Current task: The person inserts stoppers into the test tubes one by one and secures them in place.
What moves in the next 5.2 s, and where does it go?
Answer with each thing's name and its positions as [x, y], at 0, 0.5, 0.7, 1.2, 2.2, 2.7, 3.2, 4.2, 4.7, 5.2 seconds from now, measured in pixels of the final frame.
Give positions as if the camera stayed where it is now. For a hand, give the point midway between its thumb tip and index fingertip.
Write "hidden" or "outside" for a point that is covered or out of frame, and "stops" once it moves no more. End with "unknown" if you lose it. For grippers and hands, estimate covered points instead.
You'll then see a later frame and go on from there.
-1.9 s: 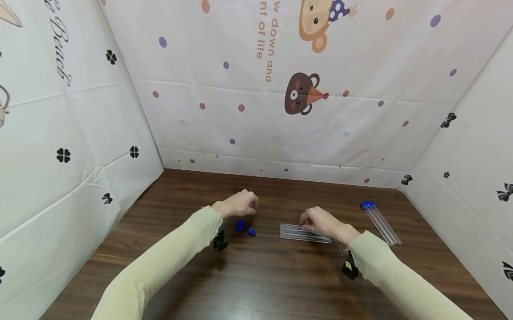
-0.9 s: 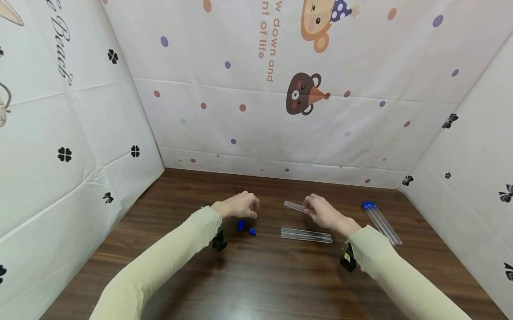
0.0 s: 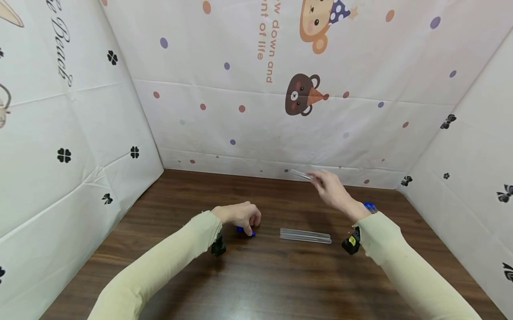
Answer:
clear test tube: [309, 179] [309, 179] [308, 182] [308, 184] [304, 186] [302, 188] stops
blue stopper: [252, 233] [254, 230] [257, 221] [259, 205] [263, 190] [266, 186] [270, 184] [274, 185] stops
left hand: [256, 233] [256, 234] [258, 225] [261, 210] [265, 193] [269, 189] [273, 188] [278, 189] stops
right hand: [311, 177] [310, 179] [310, 180] [307, 183] [303, 187] [300, 189] [298, 190] stops

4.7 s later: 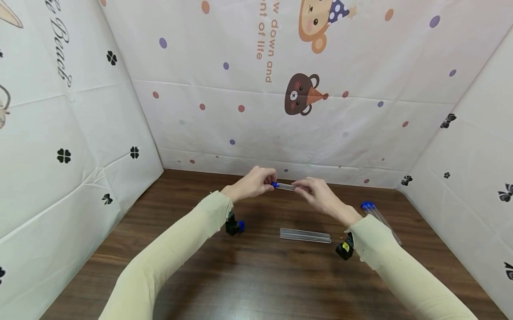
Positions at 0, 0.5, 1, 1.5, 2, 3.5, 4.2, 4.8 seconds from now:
clear test tube: [298, 188] [298, 188] [298, 189] [296, 185] [310, 183] [366, 208] [372, 219] [371, 222]
blue stopper: [275, 185] [277, 185] [278, 184] [277, 181] [294, 175] [354, 188] [359, 199] [358, 204]
left hand: [277, 187] [278, 188] [278, 186] [278, 183] [270, 185] [261, 198] stops
right hand: [295, 189] [294, 188] [293, 188] [292, 186] [310, 186] [366, 204] [372, 216] [372, 217]

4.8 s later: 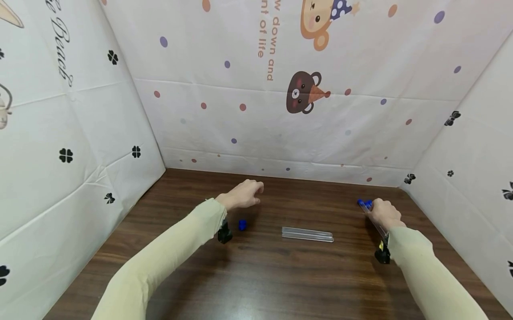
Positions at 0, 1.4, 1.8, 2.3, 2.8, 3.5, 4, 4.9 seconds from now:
clear test tube: [307, 232] [307, 232] [307, 232] [306, 232] [305, 231] [305, 205] [308, 183] [310, 177]
left hand: [263, 199] [262, 200] [262, 200] [260, 204] [258, 207] [254, 210] [248, 218] [245, 222]
right hand: [375, 216] [317, 208] [308, 222] [304, 231] [302, 234] [302, 205] [308, 183] [310, 178]

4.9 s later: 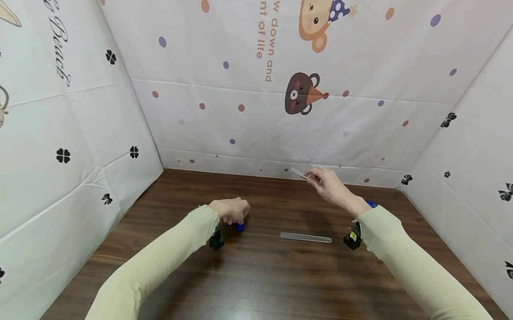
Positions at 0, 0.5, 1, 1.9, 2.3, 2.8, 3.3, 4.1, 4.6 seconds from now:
clear test tube: [309, 178] [308, 180] [307, 179] [303, 182] [302, 183] [300, 185] stops
blue stopper: [240, 224] [246, 213] [252, 202] [262, 185] [266, 183] [269, 183] stops
left hand: [244, 223] [242, 225] [254, 206] [264, 189] [268, 187] [272, 187] stops
right hand: [309, 179] [307, 180] [307, 179] [301, 183] [299, 185] [296, 187] [295, 187] stops

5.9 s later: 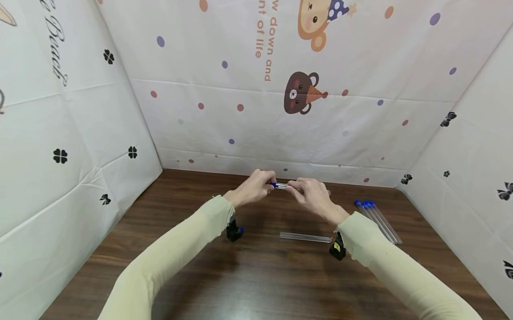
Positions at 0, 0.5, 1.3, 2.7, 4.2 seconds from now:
clear test tube: [297, 188] [300, 189] [300, 188] [332, 175] [365, 210]
blue stopper: [275, 185] [277, 185] [278, 184] [316, 164] [353, 189]
left hand: [276, 189] [278, 188] [278, 187] [262, 197] [261, 202]
right hand: [287, 189] [289, 188] [288, 188] [329, 174] [362, 205]

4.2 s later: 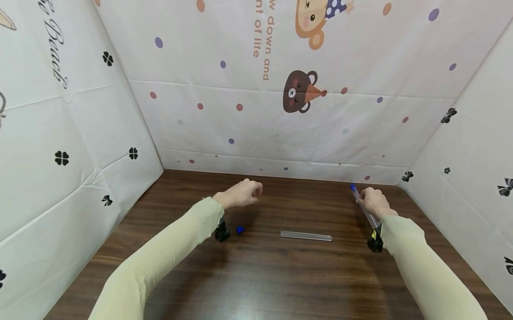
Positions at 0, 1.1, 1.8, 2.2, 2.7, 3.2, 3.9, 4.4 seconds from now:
blue stopper: [353, 188] [352, 196] stops
left hand: [261, 201] [262, 202] [260, 203] [259, 203] [258, 202] [258, 202] [255, 203] [251, 216]
right hand: [363, 203] [363, 211] [362, 210] [359, 194] [337, 180] [317, 185] [300, 209] [302, 235]

